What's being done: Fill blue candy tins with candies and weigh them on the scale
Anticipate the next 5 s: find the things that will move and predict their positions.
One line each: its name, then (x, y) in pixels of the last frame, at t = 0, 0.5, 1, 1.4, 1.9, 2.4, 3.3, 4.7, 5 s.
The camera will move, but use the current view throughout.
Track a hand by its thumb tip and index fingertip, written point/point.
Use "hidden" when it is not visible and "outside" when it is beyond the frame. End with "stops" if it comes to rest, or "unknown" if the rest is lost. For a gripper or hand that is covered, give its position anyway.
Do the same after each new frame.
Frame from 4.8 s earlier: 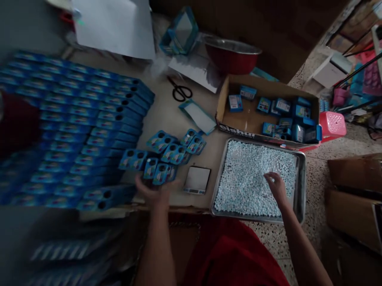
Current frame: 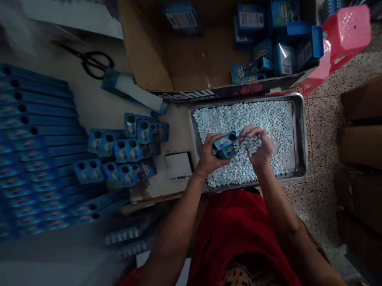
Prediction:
blue candy tin: (227, 149) (229, 152) (220, 145) (229, 133) (237, 153) (227, 154) (220, 153) (222, 155) (212, 154)
blue candy tin: (224, 141) (225, 144) (216, 136) (224, 123) (230, 143) (223, 147) (217, 145) (219, 148) (209, 145)
left hand: (230, 156)/(226, 136) (230, 160)/(229, 138) (226, 153)/(220, 131) (226, 144)/(227, 120) (235, 162)/(231, 139) (234, 158)/(222, 141) (221, 156)/(216, 140) (223, 158)/(215, 142) (214, 156)/(208, 139)
right hand: (262, 130)/(248, 138) (248, 118)/(237, 130) (261, 122)/(243, 132) (244, 112)/(243, 107) (259, 120)/(255, 125) (252, 132)/(247, 140) (243, 154)/(235, 151) (227, 143)/(215, 148) (231, 128)/(233, 122)

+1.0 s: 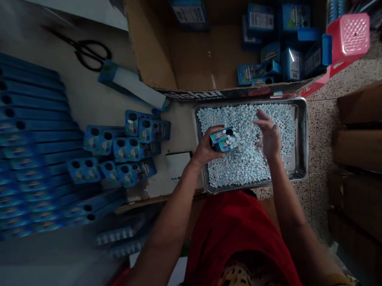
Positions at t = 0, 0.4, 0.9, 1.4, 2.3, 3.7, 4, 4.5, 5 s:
blue candy tin: (225, 145) (233, 133) (242, 154) (231, 155) (224, 154) (227, 156) (216, 154) (216, 160) (226, 161)
blue candy tin: (221, 136) (229, 124) (235, 144) (228, 147) (222, 145) (224, 148) (214, 145) (213, 150) (224, 152)
left hand: (230, 154)/(225, 131) (230, 145)/(231, 121) (239, 163)/(236, 140) (238, 159)/(226, 142) (225, 157)/(221, 140) (228, 158)/(220, 142) (218, 156)/(214, 139) (221, 161)/(211, 145) (229, 163)/(222, 146)
right hand: (271, 126)/(251, 134) (249, 113)/(248, 108) (264, 122)/(259, 127) (261, 135)/(254, 142) (249, 155)/(241, 152) (238, 146)/(224, 150) (236, 129)/(238, 123) (237, 128)/(239, 133) (244, 143)/(243, 153)

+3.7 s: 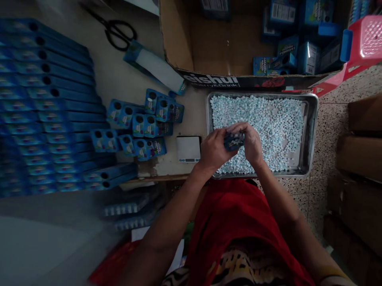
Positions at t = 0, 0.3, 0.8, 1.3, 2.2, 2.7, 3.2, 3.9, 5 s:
blue candy tin: (235, 144) (225, 141) (224, 146) (234, 149) (233, 151) (235, 149) (201, 122) (196, 109) (196, 109)
blue candy tin: (233, 137) (224, 133) (223, 137) (232, 140) (231, 143) (232, 141) (190, 114) (184, 104) (184, 104)
left hand: (235, 147)/(230, 130) (226, 143)/(224, 126) (229, 148)/(221, 132) (236, 151)/(231, 134) (232, 152)/(229, 137) (238, 152)/(231, 135) (212, 126)/(186, 111) (205, 125)/(177, 109) (160, 163)/(163, 162)
right hand: (250, 130)/(235, 134) (246, 120)/(248, 114) (247, 119)/(247, 125) (256, 129)/(252, 140) (267, 141)/(264, 140) (258, 142)/(261, 137) (260, 134)/(268, 131) (225, 138)/(230, 136) (182, 170)/(183, 160)

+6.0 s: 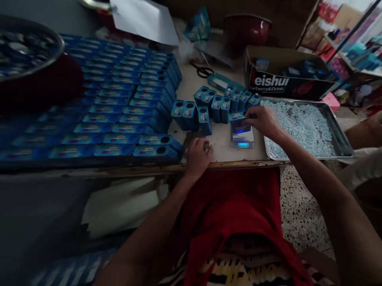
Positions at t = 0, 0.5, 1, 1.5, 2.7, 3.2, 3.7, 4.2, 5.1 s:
blue candy tin: (239, 122) (246, 119) (245, 121) (245, 125) (245, 125) (250, 124) (264, 125) (176, 100) (157, 120)
blue candy tin: (204, 119) (204, 119) (204, 119) (204, 119) (204, 119) (204, 119) (204, 119) (204, 119) (226, 115)
left hand: (210, 146)/(209, 143) (211, 145)/(210, 143) (209, 147)/(208, 144) (210, 148)/(209, 146) (217, 144)/(216, 141) (248, 127)/(245, 119) (257, 125)/(260, 119) (190, 112)/(186, 93) (160, 123)/(162, 113)
right hand: (242, 121)/(244, 119) (251, 119)/(252, 120) (248, 120)/(250, 122) (267, 114)/(268, 114) (286, 122)/(283, 124) (278, 114)/(274, 120) (273, 123)/(272, 123) unknown

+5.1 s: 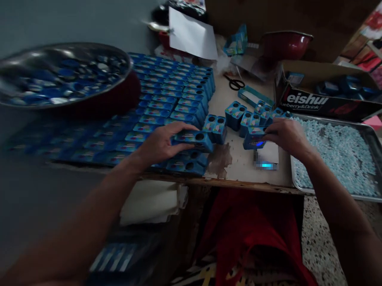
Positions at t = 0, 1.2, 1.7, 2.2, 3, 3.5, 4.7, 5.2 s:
blue candy tin: (255, 137) (273, 146) (273, 146) (273, 146) (282, 144) (300, 144) (272, 146) (272, 146)
left hand: (195, 143)/(198, 132) (255, 165)/(263, 163) (256, 148)/(257, 141) (258, 152)/(255, 138) (278, 146)/(280, 139) (290, 144)/(295, 138) (246, 162)/(238, 141) (257, 152)/(250, 135)

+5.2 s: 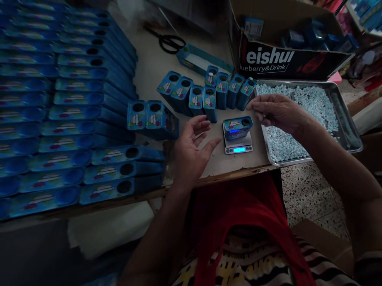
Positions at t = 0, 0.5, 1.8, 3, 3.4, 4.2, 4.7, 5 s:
blue candy tin: (238, 127) (238, 127) (238, 125) (117, 132) (138, 139) (128, 139) (122, 139) (122, 139)
blue candy tin: (247, 92) (247, 92) (266, 94) (239, 132) stops
pair of blue candy tins: (150, 118) (150, 118) (150, 118) (150, 118) (150, 118) (168, 107) (158, 109) (158, 109)
left hand: (221, 139)/(205, 118) (234, 132)/(220, 113) (243, 126)/(245, 113) (117, 141)/(135, 122) (150, 141)/(146, 126) (181, 113)/(148, 70) (216, 133)/(209, 118) (241, 141)/(238, 117)
right hand: (247, 102)/(250, 106) (241, 122)/(240, 116) (276, 91)/(272, 94) (263, 123)/(264, 125) (263, 122)/(263, 124) (286, 123)/(285, 125) (269, 118)/(272, 121) (244, 126)/(246, 129)

